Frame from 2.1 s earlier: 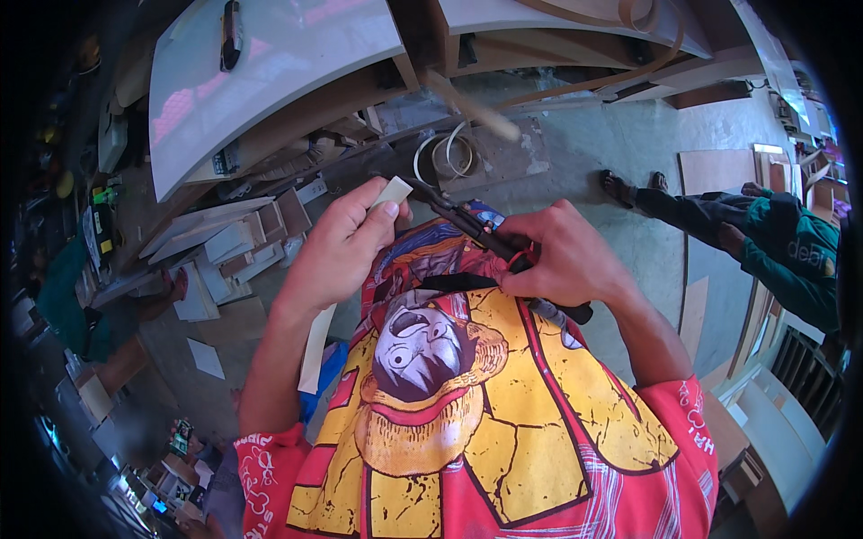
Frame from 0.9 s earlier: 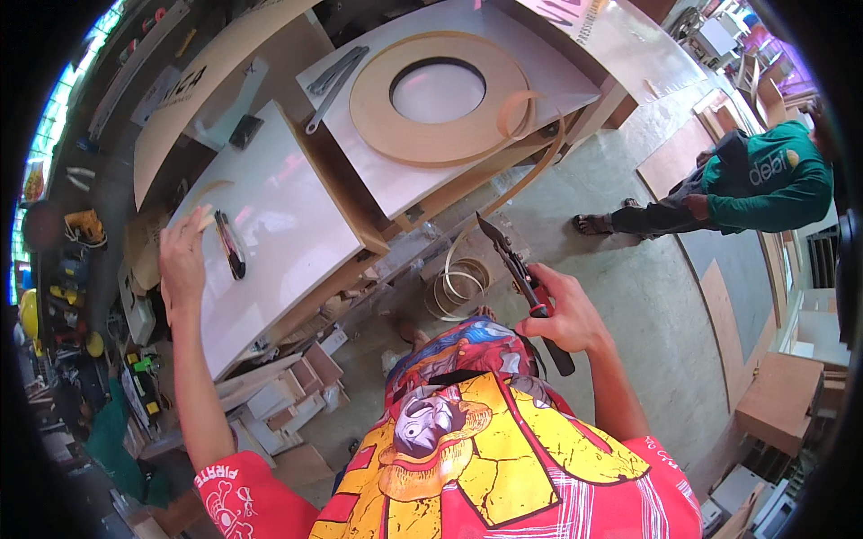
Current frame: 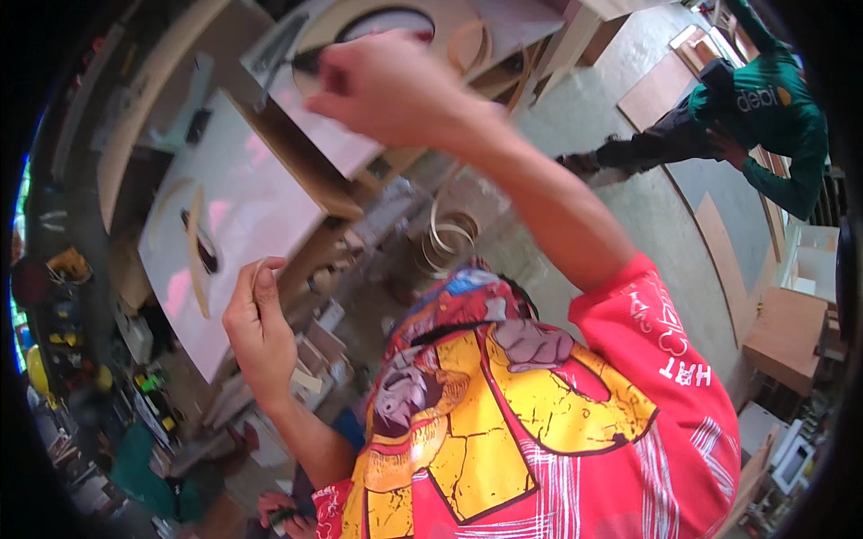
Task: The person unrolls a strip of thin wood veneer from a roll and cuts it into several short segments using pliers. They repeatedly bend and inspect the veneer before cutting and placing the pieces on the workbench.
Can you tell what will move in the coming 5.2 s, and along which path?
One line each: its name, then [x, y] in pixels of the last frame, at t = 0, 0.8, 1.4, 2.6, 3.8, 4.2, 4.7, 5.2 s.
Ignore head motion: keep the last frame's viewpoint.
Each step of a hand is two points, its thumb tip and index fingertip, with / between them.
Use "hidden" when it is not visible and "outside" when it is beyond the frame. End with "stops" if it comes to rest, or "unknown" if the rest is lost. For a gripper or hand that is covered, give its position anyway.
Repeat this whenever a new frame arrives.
red and black cutting pliers: [313, 62] [297, 59] [285, 57] stops
short wood veneer strip: [259, 280] [392, 274] hidden [327, 330] [255, 422] [229, 350] [243, 338] [264, 339]
long loose end of the veneer roll: [442, 202] [469, 146] [453, 223] [383, 275] [233, 347] [250, 319] [247, 325] [263, 326]
left hand: [271, 268]/[278, 266] [397, 274]/[396, 266] [399, 398]/[394, 400] [348, 290]/[361, 282] [218, 407]/[211, 370] [205, 355]/[192, 327] [206, 347]/[192, 317] [214, 340]/[191, 322]
right hand: [334, 114]/[355, 92] [460, 158]/[457, 155] [461, 248]/[457, 243] [404, 272]/[403, 273] [241, 369]/[234, 370] [255, 342]/[231, 318] [256, 337]/[231, 314] [264, 343]/[263, 321]

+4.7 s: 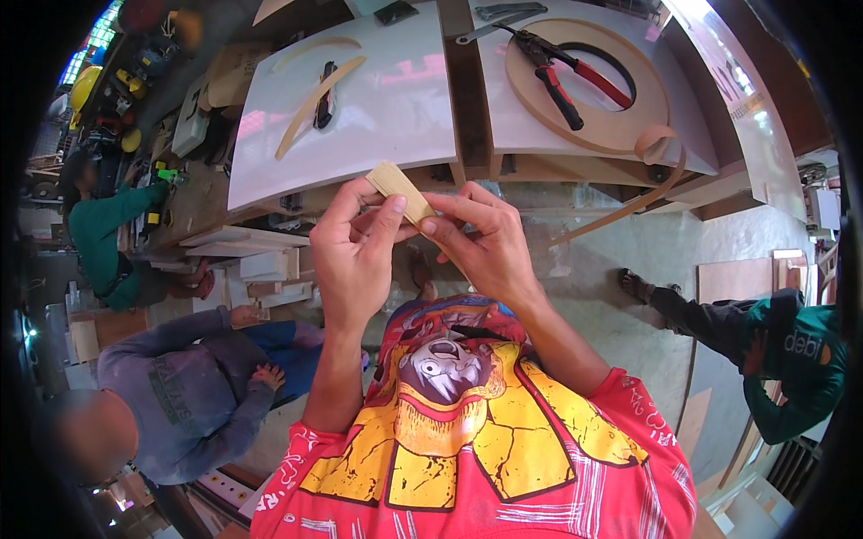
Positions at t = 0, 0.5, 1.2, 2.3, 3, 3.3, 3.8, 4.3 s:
red and black cutting pliers: [556, 70] [556, 70] [556, 70] [556, 70] [569, 77] [586, 71] [498, 306] [497, 309]
short wood veneer strip: [421, 216] [426, 228] [400, 233] [447, 279] [357, 327] [350, 305] [380, 205] [412, 227]
long loose end of the veneer roll: [415, 209] [416, 219] [392, 224] [448, 266] [452, 228] [430, 198] [435, 161] [468, 188]
left hand: [395, 198]/[393, 169] [396, 198]/[381, 170] [349, 185]/[330, 172] [412, 265]/[399, 238] [396, 257]/[415, 270] [379, 218]/[396, 232] [387, 199]/[400, 216] [415, 222]/[424, 241]
right hand: [426, 222]/[417, 193] [419, 230]/[419, 215] [415, 256]/[410, 243] [460, 281]/[450, 271] [543, 114]/[586, 74] [576, 82]/[594, 85] [518, 382]/[492, 316] [509, 377]/[492, 304]

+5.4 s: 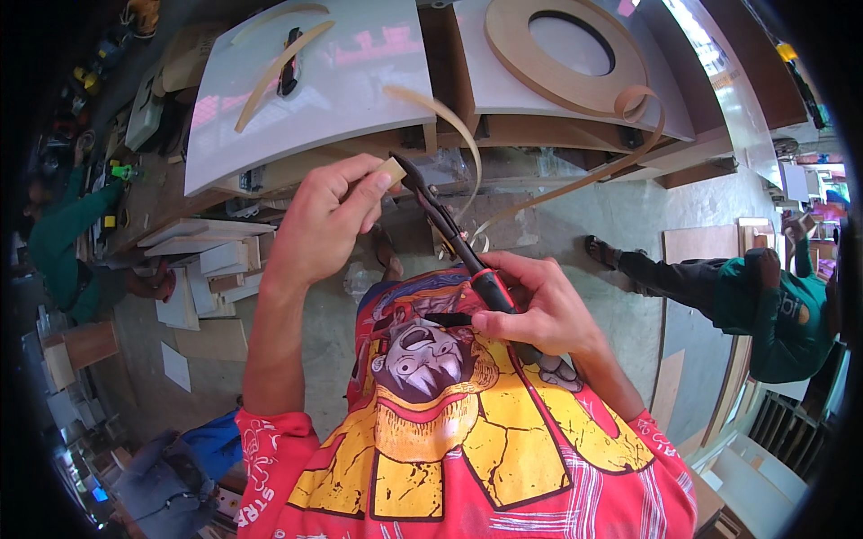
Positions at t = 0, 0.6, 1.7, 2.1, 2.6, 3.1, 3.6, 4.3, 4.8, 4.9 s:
red and black cutting pliers: [465, 252] [491, 238] [489, 204] [499, 216] [528, 237] [523, 236] [530, 244] [543, 242] [549, 264] [549, 266]
short wood veneer strip: [276, 70] [276, 70] [276, 70] [276, 70] [296, 65] [284, 31] [296, 12] [300, 27] [315, 16] [320, 14]
short wood veneer strip: [388, 172] [272, 124] outside outside outside stops
left hand: [391, 173]/[398, 190] [292, 145]/[289, 139] [303, 18]/[311, 5] [318, 8]/outside [292, 86]/[287, 74] [258, 47]/[259, 37] [266, 33]/[267, 24] [271, 45]/[270, 38] [288, 20]/[294, 8] [288, 21]/[300, 9]
right hand: [478, 324]/[479, 270] [503, 313]/[490, 247] [476, 260]/[489, 224] [474, 281]/[491, 231] [513, 301]/[516, 242] [510, 305]/[512, 240] [512, 312]/[517, 250] [527, 307]/[526, 247] [525, 332]/[528, 268] [525, 333]/[528, 270]

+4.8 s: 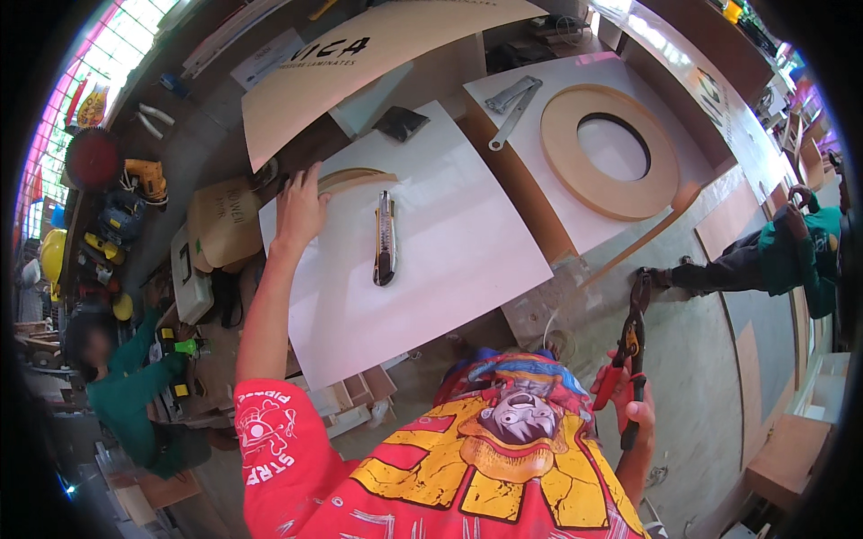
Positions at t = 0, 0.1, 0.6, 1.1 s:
red and black cutting pliers: [630, 350] [631, 352] [608, 336] [607, 243]
left hand: [322, 192]/[322, 178] [323, 192]/[327, 177] [351, 211]/[341, 184] unknown
right hand: [629, 406]/[612, 351] [629, 407]/[612, 352] [611, 405]/[600, 325] [600, 302]/[627, 233]

